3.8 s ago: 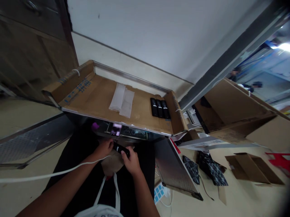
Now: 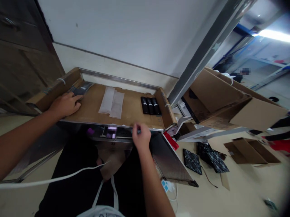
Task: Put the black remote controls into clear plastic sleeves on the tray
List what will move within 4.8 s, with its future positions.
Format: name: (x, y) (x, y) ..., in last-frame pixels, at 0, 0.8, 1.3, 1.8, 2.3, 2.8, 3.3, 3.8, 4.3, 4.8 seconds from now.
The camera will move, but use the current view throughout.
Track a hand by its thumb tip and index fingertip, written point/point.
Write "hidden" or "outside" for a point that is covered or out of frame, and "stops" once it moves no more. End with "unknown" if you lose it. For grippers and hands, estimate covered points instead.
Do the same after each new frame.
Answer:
black remote control: (145, 105) (139, 104) (137, 105) (131, 151) (123, 146) (119, 148) (119, 148) (120, 149) (116, 151) (114, 155)
clear plastic sleeve: (106, 100) (107, 99) (107, 100) (80, 139) (91, 139) (97, 139) (97, 138) (97, 139) (103, 144) (106, 149)
left hand: (82, 103)/(84, 96) (105, 112)/(108, 104) (103, 105)/(104, 104) (69, 164)/(69, 161) unknown
right hand: (135, 126)/(134, 125) (138, 111)/(144, 109) (138, 110)/(142, 110) (141, 150)/(136, 154) (130, 145)/(130, 150) (126, 146)/(128, 150) (125, 148)/(127, 150) (125, 147)/(126, 150) (118, 152)/(117, 151) (116, 155)/(115, 153)

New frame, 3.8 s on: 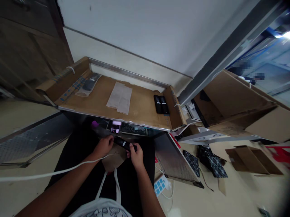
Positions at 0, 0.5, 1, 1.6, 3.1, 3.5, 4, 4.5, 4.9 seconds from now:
black remote control: (124, 144) (120, 146) (118, 149) (119, 150) (117, 152) (118, 147) (121, 154) stops
clear plastic sleeve: (102, 132) (107, 137) (110, 143) (115, 146) (119, 152) (119, 153) (122, 162) stops
left hand: (112, 140)/(114, 142) (117, 143)/(117, 145) (117, 148)/(118, 150) (118, 147)/(118, 149) (117, 141)/(119, 151) (116, 139)/(116, 141) (119, 142)/(118, 146) (116, 142)/(113, 150) (117, 142)/(114, 150)
right hand: (130, 143)/(130, 146) (123, 147)/(121, 146) (120, 150)/(119, 148) (121, 147)/(118, 148) (126, 151)/(122, 148) (129, 166)/(126, 153) (118, 168)/(116, 162) (115, 169)/(116, 161) (114, 170)/(116, 158)

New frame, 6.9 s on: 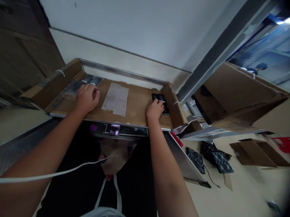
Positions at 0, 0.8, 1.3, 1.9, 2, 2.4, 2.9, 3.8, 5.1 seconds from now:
black remote control: (155, 99) (148, 100) (149, 96) (120, 149) (122, 146) (123, 149) stops
clear plastic sleeve: (110, 96) (112, 94) (111, 92) (91, 144) (94, 138) (104, 142) stops
left hand: (99, 92)/(98, 91) (110, 107)/(109, 105) (106, 101)/(106, 101) (98, 153)/(96, 153) (103, 150)/(103, 151) (110, 148)/(111, 150) (111, 144)/(113, 146) (112, 147)/(114, 148) (112, 144)/(114, 144)
right hand: (154, 104)/(154, 101) (147, 105)/(151, 97) (149, 102)/(150, 98) (123, 155)/(123, 153) (125, 150)/(125, 149) (123, 151)/(126, 150) (124, 154)/(124, 153) (122, 153)/(123, 151) (122, 154)/(122, 150)

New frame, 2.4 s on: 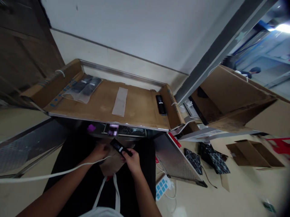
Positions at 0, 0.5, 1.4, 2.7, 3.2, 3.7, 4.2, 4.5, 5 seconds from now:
black remote control: (121, 149) (120, 151) (120, 151) (119, 151) (120, 150) (118, 152) (120, 151) (118, 153) (118, 155)
clear plastic sleeve: (102, 143) (104, 141) (104, 142) (103, 143) (103, 142) (104, 142) (105, 144) (110, 147) (113, 151)
left hand: (108, 149)/(110, 151) (110, 144)/(111, 146) (111, 147)/(113, 149) (111, 144)/(113, 144) (111, 146)/(113, 146) (111, 144)/(112, 145) (114, 148)/(115, 148) (117, 151)/(117, 153) (118, 153)/(118, 154)
right hand: (121, 151)/(124, 151) (122, 154)/(123, 153) (121, 154)/(122, 152) (121, 154)/(121, 151) (122, 152)/(123, 150) (119, 156)/(118, 149) (119, 152)/(120, 150) (118, 152)/(118, 151) (120, 152)/(122, 150)

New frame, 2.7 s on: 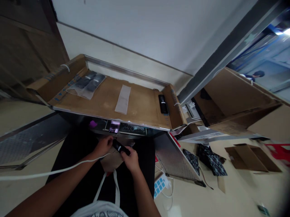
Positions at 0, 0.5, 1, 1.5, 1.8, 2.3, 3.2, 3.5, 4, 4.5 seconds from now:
black remote control: (121, 148) (121, 147) (119, 149) (121, 148) (119, 150) (119, 152) (118, 155) (118, 155) (117, 152) (114, 149)
clear plastic sleeve: (104, 139) (104, 139) (105, 139) (106, 141) (111, 144) (114, 148) (117, 152) (117, 152) (115, 157) (116, 153)
left hand: (112, 141)/(114, 141) (113, 143)/(114, 143) (112, 141)/(114, 141) (115, 145)/(116, 145) (118, 148)/(118, 150) (119, 150)/(119, 151) (121, 151)/(118, 152) (122, 151)/(119, 152) (117, 144)/(118, 155) (113, 139)/(113, 139)
right hand: (122, 151)/(122, 148) (123, 149)/(124, 147) (120, 153)/(119, 146) (120, 149)/(121, 147) (119, 149)/(119, 148) (121, 149)/(123, 148) (119, 153)/(120, 151) (123, 151)/(120, 152) (114, 164)/(110, 158) (118, 164)/(118, 158)

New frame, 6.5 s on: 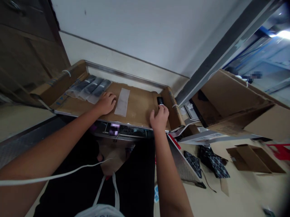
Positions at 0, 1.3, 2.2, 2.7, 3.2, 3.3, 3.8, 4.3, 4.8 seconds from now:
black remote control: (161, 104) (153, 104) (152, 103) (149, 112) (120, 149) (119, 150) (120, 149) (121, 147) (120, 146)
clear plastic sleeve: (122, 102) (122, 102) (125, 104) (131, 140) (114, 139) (114, 139) (108, 139) (101, 140) (101, 139)
left hand: (115, 101)/(117, 98) (114, 93)/(114, 90) (124, 118)/(124, 113) (121, 155)/(121, 159) (113, 148)/(113, 147) (113, 151)/(113, 150) unknown
right hand: (153, 113)/(157, 108) (151, 108)/(156, 103) (152, 107)/(154, 104) (152, 118)/(152, 116) (125, 149)/(126, 149) (123, 149)/(124, 150) (123, 149)/(124, 149) (123, 148)/(124, 148) (121, 148)/(123, 147)

